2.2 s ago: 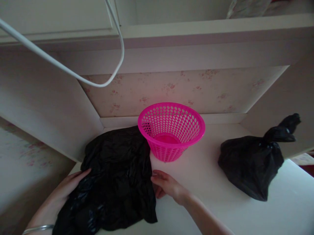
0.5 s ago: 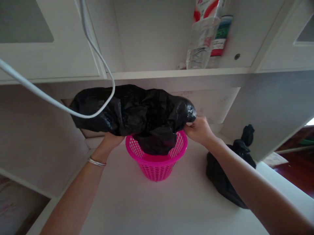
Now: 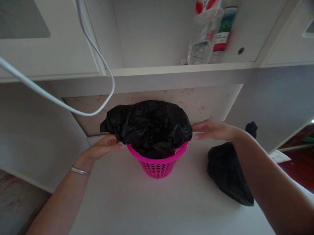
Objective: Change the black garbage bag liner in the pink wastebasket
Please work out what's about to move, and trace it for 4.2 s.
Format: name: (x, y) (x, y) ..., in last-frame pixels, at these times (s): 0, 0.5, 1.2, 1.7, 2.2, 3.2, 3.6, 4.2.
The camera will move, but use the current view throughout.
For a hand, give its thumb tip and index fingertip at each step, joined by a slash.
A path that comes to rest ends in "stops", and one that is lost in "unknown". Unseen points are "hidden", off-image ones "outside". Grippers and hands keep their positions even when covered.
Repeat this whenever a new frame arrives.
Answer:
pink plastic wastebasket: (158, 160) (158, 160) (158, 160) (158, 160) (158, 160) (158, 160) (153, 148) (153, 183)
empty black garbage bag: (152, 127) (155, 128) (156, 130) (152, 137) (155, 137) (159, 147) (157, 152) (162, 201)
left hand: (124, 146)/(127, 143) (129, 136)/(128, 132) (113, 125)/(118, 128) (125, 126)/(124, 123) (112, 146)/(111, 145) (120, 139)/(122, 139) (129, 136)/(132, 136) (102, 181)/(106, 178)
right hand: (191, 134)/(185, 134) (182, 123)/(182, 115) (203, 107)/(198, 105) (177, 116)/(181, 123) (187, 131)/(192, 132) (195, 134)/(192, 128) (185, 136)/(181, 131) (211, 174)/(200, 163)

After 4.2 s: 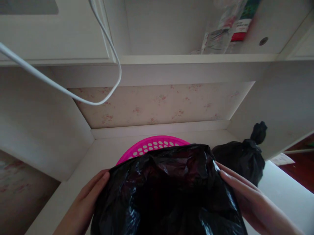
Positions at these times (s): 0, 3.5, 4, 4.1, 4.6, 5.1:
pink plastic wastebasket: (159, 176) hidden hidden hidden (176, 196) (176, 196)
empty black garbage bag: (167, 194) hidden hidden hidden (174, 220) (171, 208)

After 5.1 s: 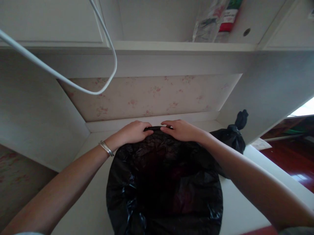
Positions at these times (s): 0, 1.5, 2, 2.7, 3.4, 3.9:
empty black garbage bag: (165, 183) (170, 169) (161, 171) (170, 170) (165, 171) (171, 168)
left hand: (153, 132)/(152, 133) (139, 134)/(134, 138) (146, 128)/(147, 129) (135, 132)/(134, 131) (141, 129)/(144, 130) (139, 134)/(141, 133)
right hand: (162, 128)/(161, 126) (174, 126)/(175, 130) (157, 129)/(155, 125) (168, 127)/(165, 126) (171, 126)/(169, 126) (181, 130)/(178, 125)

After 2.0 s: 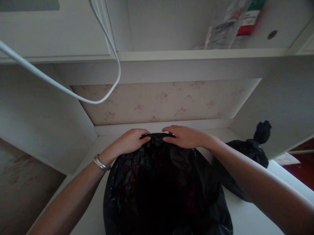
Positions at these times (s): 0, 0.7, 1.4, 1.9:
empty black garbage bag: (166, 188) (177, 188) (171, 188) (178, 186)
left hand: (151, 137)/(152, 138) (140, 143)/(139, 140) (146, 139)/(149, 139) (144, 144)/(146, 142)
right hand: (163, 139)/(161, 133) (174, 137)/(172, 134) (179, 137)/(176, 135) (189, 141)/(186, 134)

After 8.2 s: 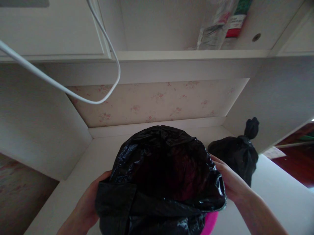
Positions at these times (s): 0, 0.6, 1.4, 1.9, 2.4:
empty black garbage bag: (161, 183) (153, 175) (152, 179) (147, 179) (150, 179)
left hand: (119, 174)/(122, 166) (110, 157)/(107, 151) (109, 154)/(113, 150) (112, 156)/(115, 151) (110, 152)/(112, 150)
right hand: (199, 163)/(196, 150) (201, 134)/(205, 128) (196, 128)/(194, 122) (187, 131)/(186, 127) (199, 128)/(189, 128)

